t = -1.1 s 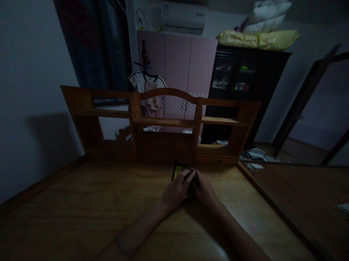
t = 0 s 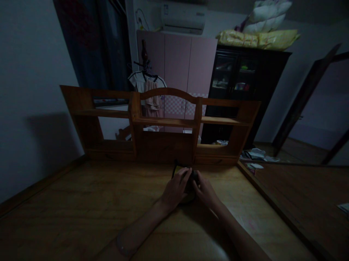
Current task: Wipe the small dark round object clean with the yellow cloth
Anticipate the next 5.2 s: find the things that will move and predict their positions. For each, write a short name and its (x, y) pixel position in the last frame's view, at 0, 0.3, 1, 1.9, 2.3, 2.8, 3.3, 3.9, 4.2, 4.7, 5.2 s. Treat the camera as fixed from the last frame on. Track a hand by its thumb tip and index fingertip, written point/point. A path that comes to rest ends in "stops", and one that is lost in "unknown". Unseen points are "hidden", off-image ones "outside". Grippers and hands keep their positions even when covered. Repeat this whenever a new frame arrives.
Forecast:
left hand: (188, 187)/(191, 171) (190, 189)/(192, 171) (193, 192)/(194, 175) (193, 193)/(195, 174) (191, 192)/(191, 170) (189, 192)/(190, 173) (189, 191)/(190, 171) (192, 190)/(191, 170) (190, 190)/(191, 171) (191, 193)/(194, 172) (190, 194)/(194, 172)
right hand: (193, 181)/(192, 172) (193, 182)/(192, 171) (194, 181)/(192, 169) (194, 180)/(195, 165) (195, 179)/(197, 165) (195, 180)/(196, 165) (195, 180)/(195, 165) (196, 179)/(193, 166) (196, 180)/(190, 168) (196, 180)/(194, 166) (195, 180)/(194, 166)

